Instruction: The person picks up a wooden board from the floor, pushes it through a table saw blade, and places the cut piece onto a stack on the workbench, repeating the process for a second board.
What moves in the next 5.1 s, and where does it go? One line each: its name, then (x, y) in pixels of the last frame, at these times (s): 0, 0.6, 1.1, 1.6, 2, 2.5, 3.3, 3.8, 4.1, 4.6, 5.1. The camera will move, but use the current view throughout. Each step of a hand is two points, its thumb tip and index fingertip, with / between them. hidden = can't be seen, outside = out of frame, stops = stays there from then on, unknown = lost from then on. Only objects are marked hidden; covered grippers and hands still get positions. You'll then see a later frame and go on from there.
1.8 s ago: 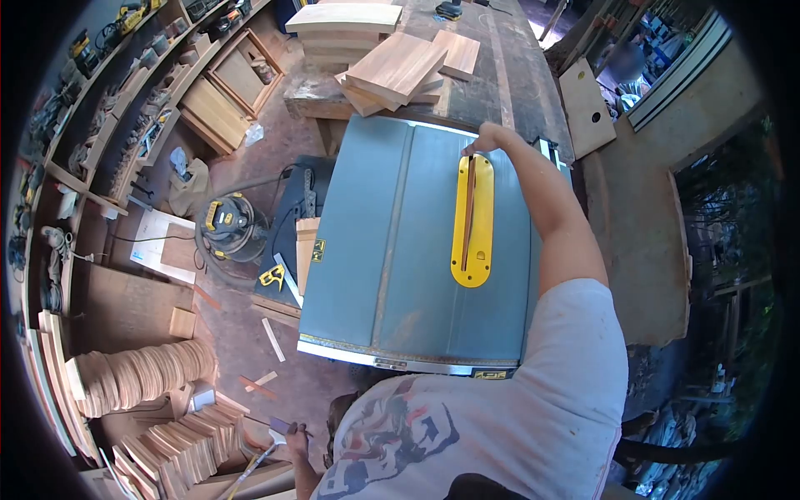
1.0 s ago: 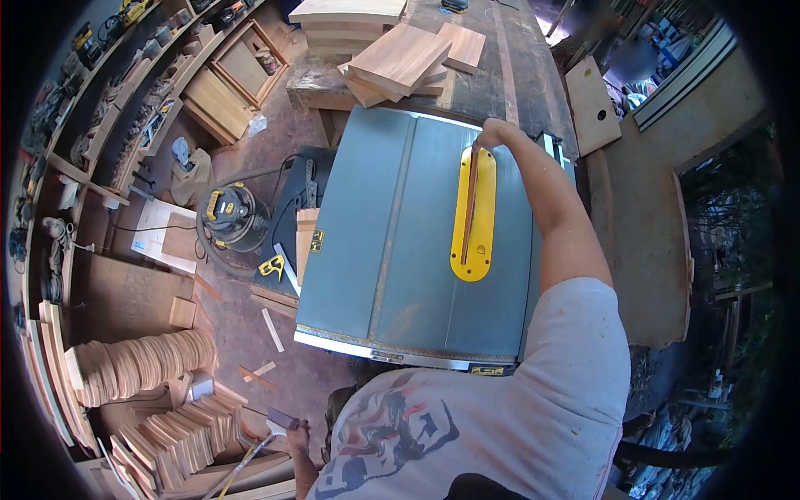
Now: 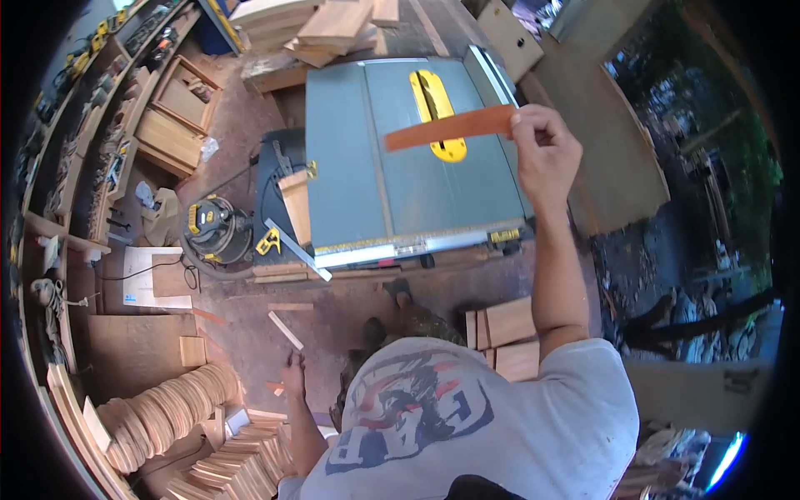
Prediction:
short plain wooden board: (518, 361) (518, 361) (517, 359) (528, 371) (522, 394) (487, 267) (497, 198) (492, 196) (492, 191) (485, 170) (480, 153)
left hand: (296, 352)/(292, 349) (305, 400)/(303, 396) (456, 375)/(452, 361) (517, 376)/(516, 359) (534, 410)/(534, 390) (486, 340)/(466, 275) (484, 265)/(472, 209) (361, 260)/(379, 256) (353, 265)/(367, 266) (358, 272)/(372, 274) (359, 263)/(379, 263)
right hand: (514, 118)/(511, 125) (490, 377)/(489, 385) (495, 369)/(490, 375) (511, 388)/(501, 389) (509, 421)/(500, 420) (507, 307)/(515, 296) (520, 239)/(513, 204) (520, 248)/(507, 206) (520, 240)/(508, 196) (514, 227)/(500, 177) (509, 208)/(494, 159)

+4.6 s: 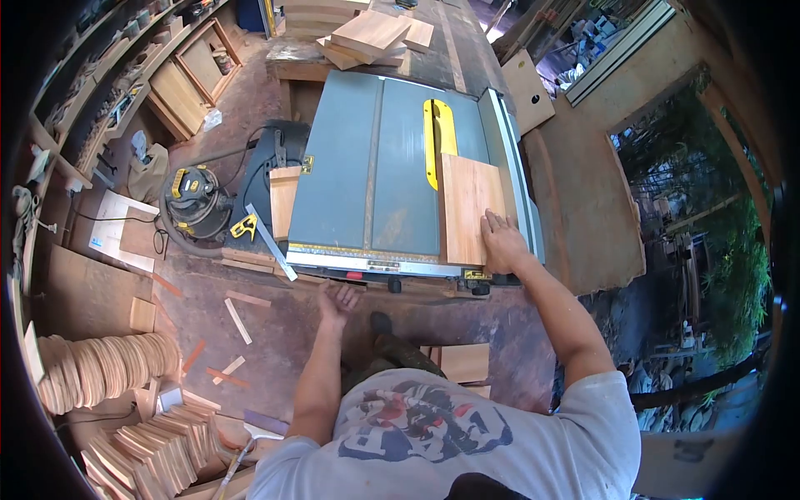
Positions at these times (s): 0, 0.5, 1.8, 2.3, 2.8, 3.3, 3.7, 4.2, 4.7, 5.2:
short plain wooden board: (474, 209) (472, 192) (469, 152) (465, 130) (460, 112) (448, 89) (440, 92) (427, 40) (381, 27) (386, 23)
left hand: (325, 279)/(338, 285) (329, 270)/(347, 276) (323, 274)/(347, 274) (323, 276)/(344, 272) (319, 270)/(337, 264) (292, 403)/(285, 414) (286, 380)/(279, 386) (296, 384)/(287, 388) (290, 379)/(280, 379) (240, 360)/(238, 355)
right hand: (490, 268)/(487, 217) (489, 250)/(485, 199) (485, 198)/(479, 151) unknown

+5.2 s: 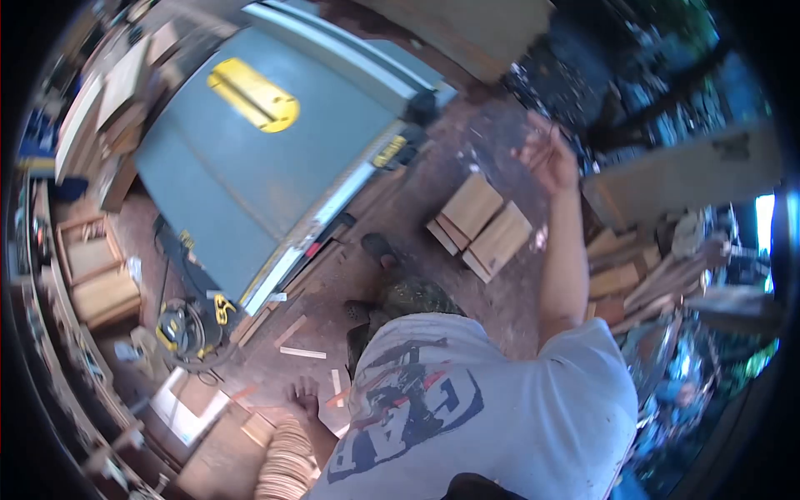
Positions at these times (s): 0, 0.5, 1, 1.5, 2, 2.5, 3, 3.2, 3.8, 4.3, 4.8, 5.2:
wooden board with dark knot: (500, 239) (500, 239) (495, 240) (504, 230) (489, 263) (524, 240) (399, 191) (386, 162) (361, 137) (354, 132) (351, 124) (332, 112)
left hand: (324, 388)/(320, 385) (345, 401)/(330, 400) (468, 289)/(449, 279) (426, 330)/(409, 323) (446, 328)/(428, 320) (479, 309)/(456, 296) (456, 292)/(391, 249) (429, 255)/(367, 213) (387, 213)/(338, 183) (292, 270)/(307, 255) (293, 261)/(303, 246) (294, 279)/(311, 265)
right hand: (557, 134)/(531, 116) (491, 270)/(487, 275) (493, 254)/(491, 258) (515, 226)/(533, 222) (505, 270)/(506, 269) (565, 272)/(553, 256) (439, 236)/(425, 222) (421, 208)/(409, 202) (426, 172)/(374, 128) (414, 165)/(365, 124) (412, 161)/(361, 119) unknown

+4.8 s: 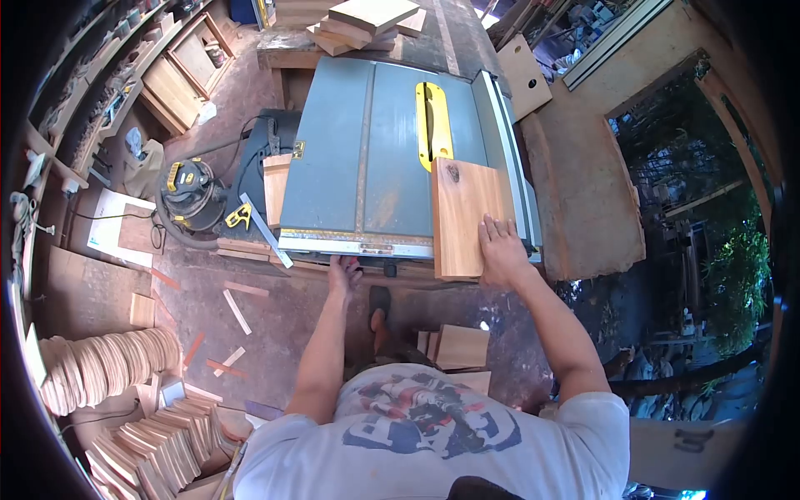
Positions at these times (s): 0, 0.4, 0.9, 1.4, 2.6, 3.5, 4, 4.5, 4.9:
wooden board with dark knot: (474, 217) (469, 197) (463, 173) hidden (453, 110) (448, 62) (442, 61) (452, 10) outside
left hand: (333, 252)/(347, 252) (321, 263)/(336, 268) (323, 256)/(342, 259) (326, 256)/(349, 258) (321, 257)/(342, 251) (319, 282)/(319, 284) (285, 382)/(278, 391) (289, 372)/(282, 380) (273, 345)/(263, 344)

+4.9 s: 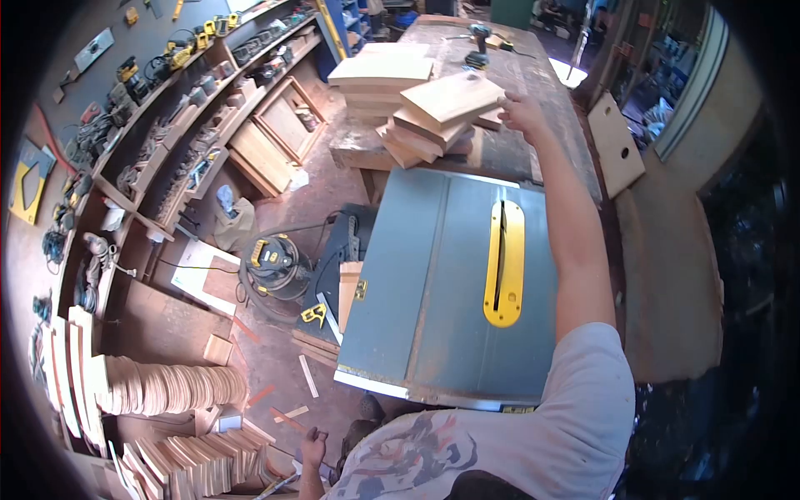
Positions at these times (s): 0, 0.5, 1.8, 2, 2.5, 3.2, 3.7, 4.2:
longer pale wooden board: (497, 494) (497, 494) outside outside (490, 484) (514, 415) (515, 405) (514, 406)
left hand: (324, 434)/(316, 429) (298, 441)/(292, 442) (404, 492)/(403, 476) outside/(457, 491) outside/(451, 478) (473, 452)/(485, 411) (381, 377)/(404, 377) (388, 375)/(409, 374)
right hand: (498, 96)/(503, 93) outside outside outside outside (499, 472)/(493, 459) stops

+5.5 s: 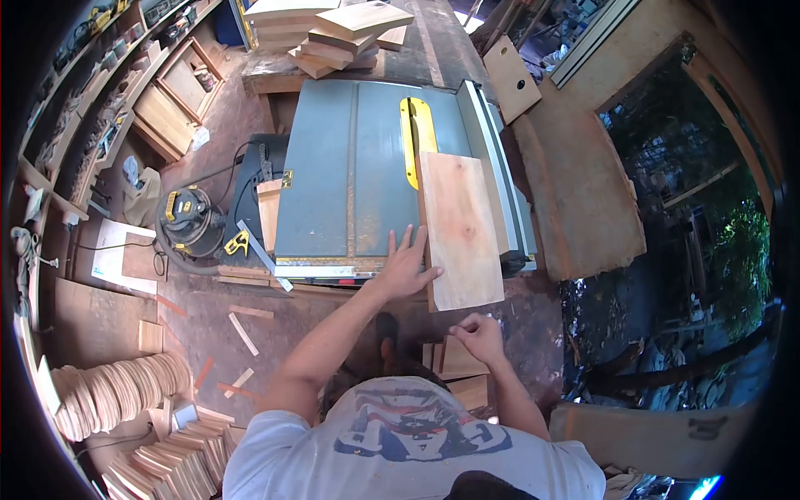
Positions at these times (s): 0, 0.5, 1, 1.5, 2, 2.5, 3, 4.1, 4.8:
longer pale wooden board: (460, 230) (456, 213) (452, 194) (449, 177) (446, 159) (442, 143) hidden (427, 96) (425, 73)
left hand: (439, 272)/(422, 227) (437, 250)/(419, 209) (403, 300)/(401, 275) (326, 288)/(336, 290) (316, 281)/(339, 282) (315, 282)/(340, 281) (318, 280)/(340, 276) (332, 268)/(341, 265) (251, 400)/(254, 403)
right hand: (455, 332)/(461, 325) (483, 286)/(476, 234) unknown

